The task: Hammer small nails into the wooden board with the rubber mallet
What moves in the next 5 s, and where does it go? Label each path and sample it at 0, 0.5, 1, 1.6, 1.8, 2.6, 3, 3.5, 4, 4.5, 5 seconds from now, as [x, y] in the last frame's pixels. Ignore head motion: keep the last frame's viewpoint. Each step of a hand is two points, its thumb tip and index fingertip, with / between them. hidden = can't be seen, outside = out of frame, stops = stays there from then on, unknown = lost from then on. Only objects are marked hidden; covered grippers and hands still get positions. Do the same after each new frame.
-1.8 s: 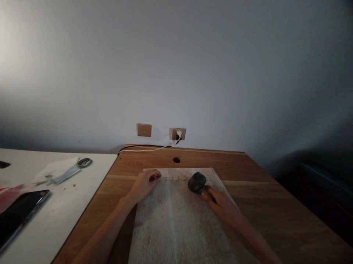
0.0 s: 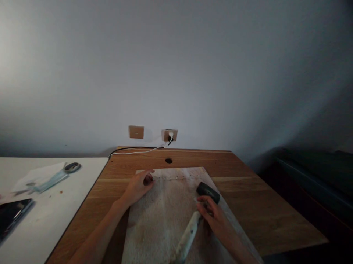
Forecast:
rubber mallet with black head: [207, 194] [196, 195] stops
pale wooden board: [176, 216] [179, 213] [225, 206] [258, 201] [258, 201] [247, 203] [239, 207] [170, 213] [164, 215] stops
left hand: [151, 181]/[155, 173] [140, 215]/[141, 200] [194, 206]/[192, 193] [187, 178]/[185, 180] [182, 174]/[183, 177] [204, 165]/[201, 163] [197, 168]/[193, 164] [143, 167]/[138, 166] [148, 178]/[150, 175] [141, 180]/[147, 175] [153, 185]/[153, 180]
right hand: [196, 202]/[196, 202] [223, 238]/[218, 225] [272, 228]/[260, 214] [244, 230]/[235, 226] [200, 231]/[191, 227] [313, 224]/[314, 223] [311, 225]/[308, 226] [241, 221]/[238, 213] [209, 215]/[200, 204] [189, 172]/[190, 172] [183, 174]/[185, 172]

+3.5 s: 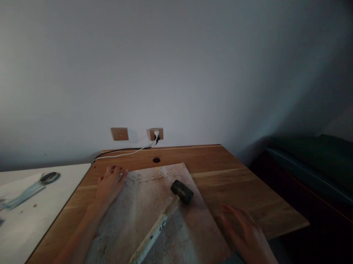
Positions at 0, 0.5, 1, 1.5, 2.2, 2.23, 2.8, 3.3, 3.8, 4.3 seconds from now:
left hand: [125, 170]/[122, 170] [131, 182]/[134, 178] [123, 184]/[130, 178] [135, 188]/[136, 183] [136, 179]/[133, 183] [137, 180]/[133, 184] [136, 182]/[143, 180] [138, 181]/[140, 181] [139, 179]/[137, 182] [136, 185]/[134, 186]
right hand: [223, 216]/[221, 208] [190, 214]/[181, 203] [173, 171]/[175, 171] [168, 173]/[171, 171] [161, 176]/[164, 174] [160, 177]/[163, 175] [155, 177]/[158, 174] [148, 179]/[152, 176] [143, 180]/[148, 178] [146, 185]/[143, 185]

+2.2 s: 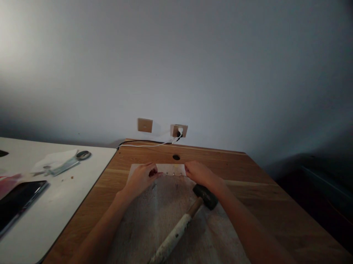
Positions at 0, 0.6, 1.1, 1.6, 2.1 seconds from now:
left hand: [161, 173]/[156, 176] [159, 174]/[165, 174] [160, 174]/[162, 175] [162, 172]/[160, 175] [159, 177]/[157, 178]
right hand: [183, 175]/[185, 173] [177, 174]/[180, 171] [170, 174]/[174, 171] [166, 174]/[170, 172] [170, 180]/[167, 179]

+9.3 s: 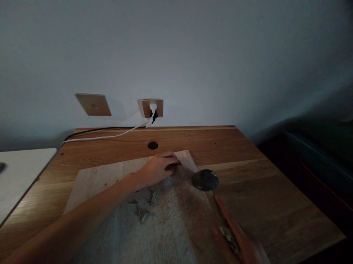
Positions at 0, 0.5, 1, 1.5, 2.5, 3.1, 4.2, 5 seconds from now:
rubber mallet with black head: [205, 180] [206, 179] [206, 178] [201, 175] [185, 158] [181, 162] [193, 172] [187, 163]
left hand: [173, 167]/[181, 166] [173, 168]/[181, 168] [174, 168]/[181, 164] [175, 168]/[180, 162] [178, 176]/[176, 161] [174, 173]/[175, 158] [163, 168]/[165, 170] [163, 170]/[170, 163]

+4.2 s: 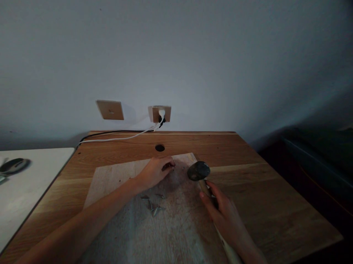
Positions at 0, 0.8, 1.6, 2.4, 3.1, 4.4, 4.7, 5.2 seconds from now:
rubber mallet with black head: [199, 172] [194, 163] [179, 164] [184, 177] [184, 177] [183, 182] stops
small metal nail: hidden hidden hidden [144, 198] [144, 198] [157, 170] stops
left hand: [171, 168]/[173, 170] [171, 170]/[177, 163] [160, 181]/[163, 174] [160, 169]/[165, 167] [160, 173]/[165, 172] [153, 171]/[158, 171] [152, 172]/[155, 173] [153, 172]/[156, 174]
right hand: [202, 191]/[200, 184] [198, 183]/[194, 179] [186, 182]/[182, 178] [190, 198]/[186, 191] [191, 200]/[186, 192] [189, 205]/[186, 196] [189, 205]/[186, 196] [186, 204]/[184, 195]

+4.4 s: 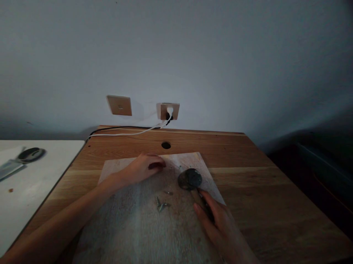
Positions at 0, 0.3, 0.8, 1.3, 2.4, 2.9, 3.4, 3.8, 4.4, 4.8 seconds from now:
rubber mallet with black head: [190, 180] [189, 180] [188, 179] [175, 165] [185, 179] [184, 179] [165, 163] [160, 161] [166, 166] [180, 181]
small metal nail: [168, 193] [168, 193] [168, 193] [168, 193] [154, 169] [154, 169] [154, 167] [152, 167] [153, 171] [153, 171]
small metal nail: [158, 200] [158, 200] [158, 200] [158, 200] [158, 200] [158, 200] [158, 200] [158, 200] [152, 186] [148, 179]
left hand: [160, 167]/[165, 167] [159, 168]/[161, 169] [160, 169]/[162, 170] [154, 173]/[155, 165] [151, 169]/[153, 172] [151, 169]/[152, 172] [148, 171]/[154, 163] [149, 173]/[156, 161] [150, 182]/[152, 165] [159, 211]/[157, 212]
right hand: [196, 203]/[192, 194] [195, 203]/[192, 194] [193, 202]/[190, 193] [181, 187]/[177, 184] [191, 201]/[186, 193] [191, 203]/[187, 194] [172, 185]/[168, 181] [166, 181]/[164, 179] [172, 189]/[170, 181] [185, 203]/[183, 199]

